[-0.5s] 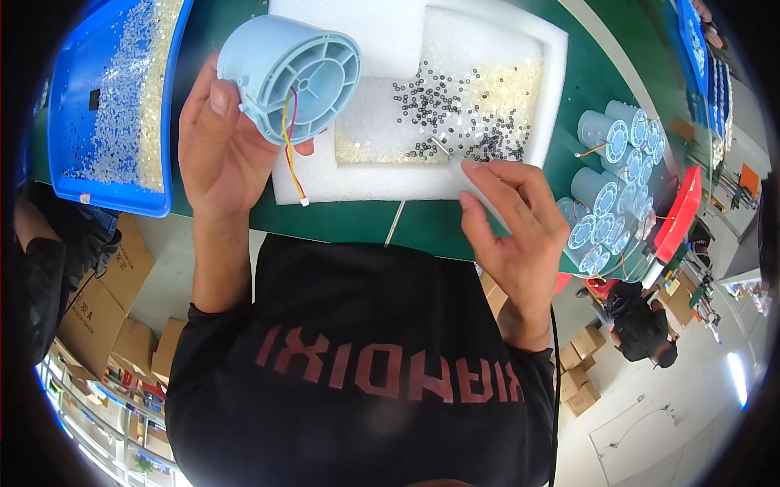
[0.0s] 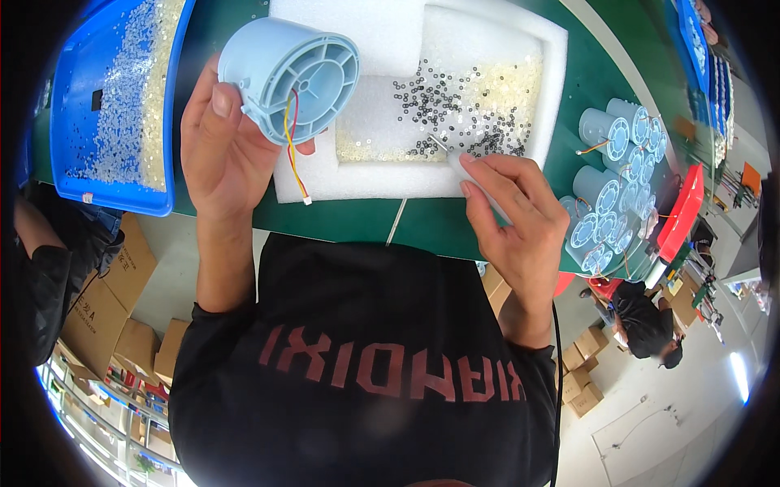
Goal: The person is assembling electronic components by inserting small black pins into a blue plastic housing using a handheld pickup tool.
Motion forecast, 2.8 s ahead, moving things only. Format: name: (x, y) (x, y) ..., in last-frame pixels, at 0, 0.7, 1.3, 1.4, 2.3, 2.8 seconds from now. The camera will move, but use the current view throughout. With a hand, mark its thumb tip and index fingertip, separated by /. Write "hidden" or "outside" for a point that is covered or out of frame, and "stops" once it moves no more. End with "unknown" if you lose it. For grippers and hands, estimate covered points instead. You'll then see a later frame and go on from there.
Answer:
light blue cylindrical plastic housing with wires: (289, 79) (291, 81) (285, 83) (285, 83) (371, 82) (376, 102)
white pickup tool with metal tip: (480, 186) (473, 182) (483, 187) (483, 185) (471, 204) (459, 196)
left hand: (206, 91)/(267, 40) (208, 91)/(267, 41) (203, 94)/(260, 41) (203, 96)/(261, 42) (301, 78)/(337, 58) (310, 95)/(351, 79)
right hand: (473, 188)/(469, 162) (475, 188)/(466, 157) (479, 188)/(476, 162) (478, 187)/(477, 160) (458, 202)/(482, 182) (444, 195)/(468, 174)

